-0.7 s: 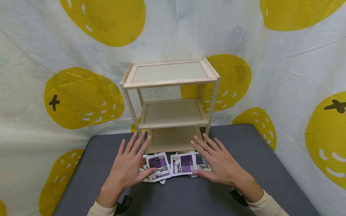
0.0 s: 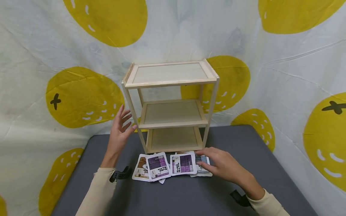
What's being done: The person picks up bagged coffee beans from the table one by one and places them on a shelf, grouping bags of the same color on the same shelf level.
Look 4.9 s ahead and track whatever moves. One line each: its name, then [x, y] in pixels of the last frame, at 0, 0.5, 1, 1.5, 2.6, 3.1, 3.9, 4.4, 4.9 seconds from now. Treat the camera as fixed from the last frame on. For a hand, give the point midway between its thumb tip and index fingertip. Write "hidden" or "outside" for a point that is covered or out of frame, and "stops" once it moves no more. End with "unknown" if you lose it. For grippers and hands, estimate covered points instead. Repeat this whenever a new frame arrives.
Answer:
right hand: [200, 160] [201, 159] [199, 159] [197, 160] [195, 159] [192, 161] stops

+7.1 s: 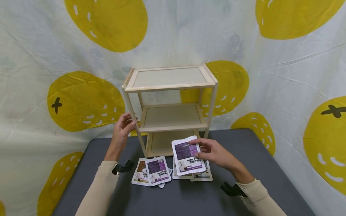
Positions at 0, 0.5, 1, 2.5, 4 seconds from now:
purple coffee bean bag: [188, 156] [187, 150] [189, 142] [190, 108] [198, 73]
right hand: [195, 151] [195, 145] [197, 136] [202, 103] [212, 69]

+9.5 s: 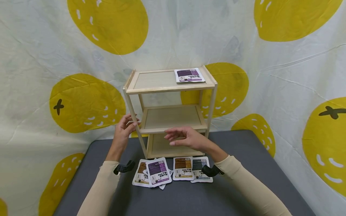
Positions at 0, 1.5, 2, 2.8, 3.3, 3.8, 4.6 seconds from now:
purple coffee bean bag: [159, 172] [159, 172] [159, 172] [154, 176] [154, 177] [156, 177] [163, 171]
right hand: [171, 140] [166, 161] [165, 162] [163, 167] [159, 170] [162, 172] [166, 168]

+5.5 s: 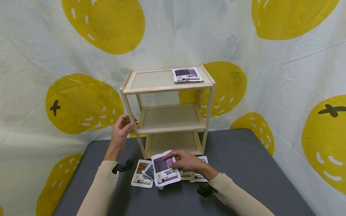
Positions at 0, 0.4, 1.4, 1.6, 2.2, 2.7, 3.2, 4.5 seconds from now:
purple coffee bean bag: [165, 168] [165, 165] [165, 150] [166, 146] [166, 133] [165, 118] [164, 106] [160, 76]
right hand: [169, 164] [169, 160] [172, 144] [172, 141] [174, 127] [175, 112] [175, 99] [173, 70]

